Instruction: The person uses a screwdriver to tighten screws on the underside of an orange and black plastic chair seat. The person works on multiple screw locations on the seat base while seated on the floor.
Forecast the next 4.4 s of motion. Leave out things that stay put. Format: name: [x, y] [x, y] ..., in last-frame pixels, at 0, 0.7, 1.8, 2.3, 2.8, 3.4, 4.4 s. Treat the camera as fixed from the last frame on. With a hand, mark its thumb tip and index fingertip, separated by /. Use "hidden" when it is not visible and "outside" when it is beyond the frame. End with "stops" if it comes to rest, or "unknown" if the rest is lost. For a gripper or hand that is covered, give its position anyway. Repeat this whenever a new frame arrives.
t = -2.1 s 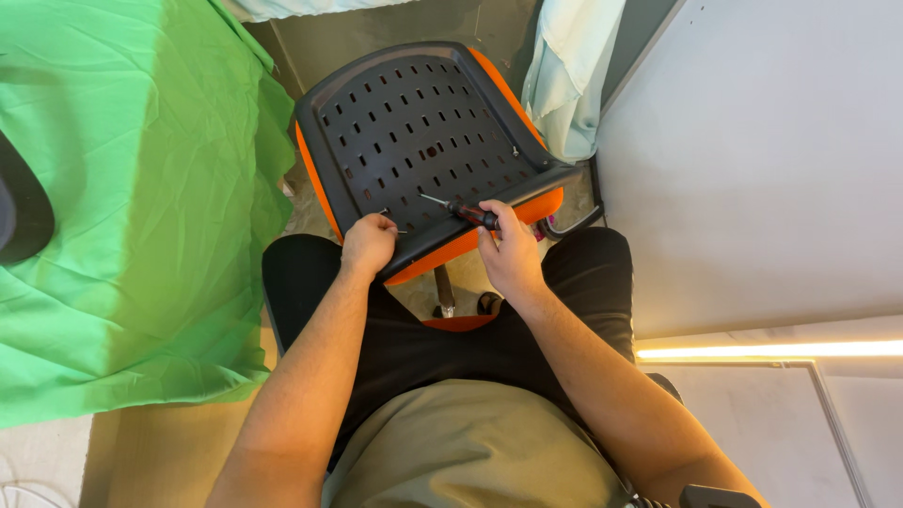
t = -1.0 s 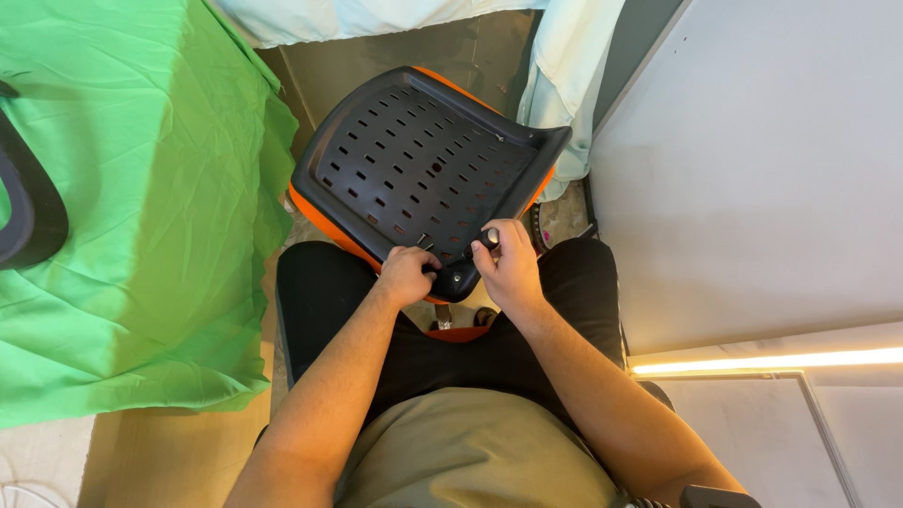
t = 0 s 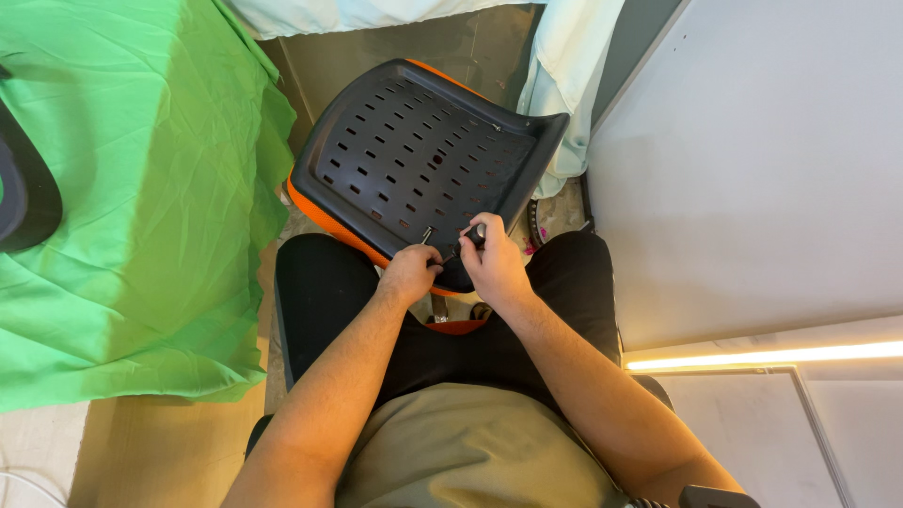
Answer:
dark red and black screwdriver: [468, 238] [459, 234] stops
left hand: [439, 270]/[438, 262] [443, 273]/[442, 264] [441, 273]/[440, 266] [444, 274]/[440, 267] [450, 272]/[443, 264] [464, 247]/[458, 233] [461, 247]/[461, 237]
right hand: [462, 241]/[474, 221] [449, 237]/[457, 213] [460, 230]/[446, 206] [456, 229]/[451, 203] [456, 230]/[443, 205] [463, 226]/[457, 208] [462, 227]/[456, 212]

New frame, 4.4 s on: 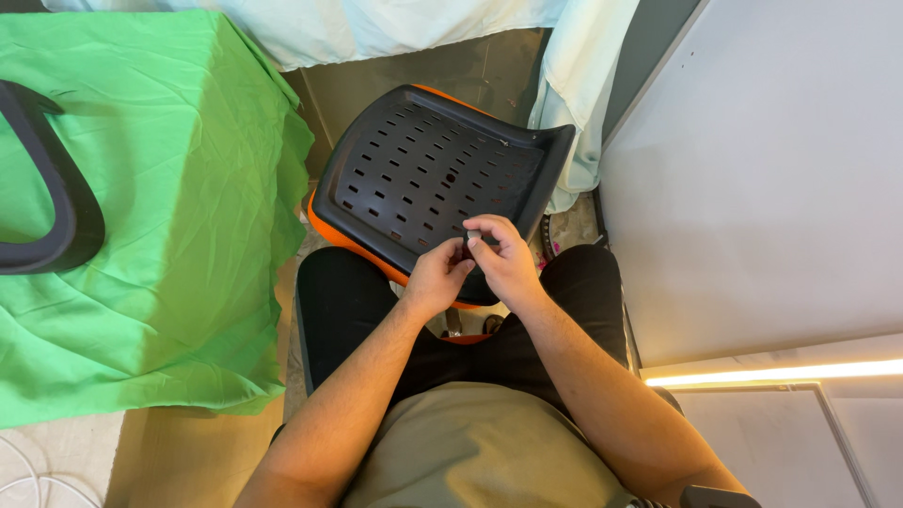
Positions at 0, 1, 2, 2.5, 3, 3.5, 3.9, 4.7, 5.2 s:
left hand: [472, 261]/[472, 251] [472, 261]/[475, 245] [461, 285]/[459, 278] stops

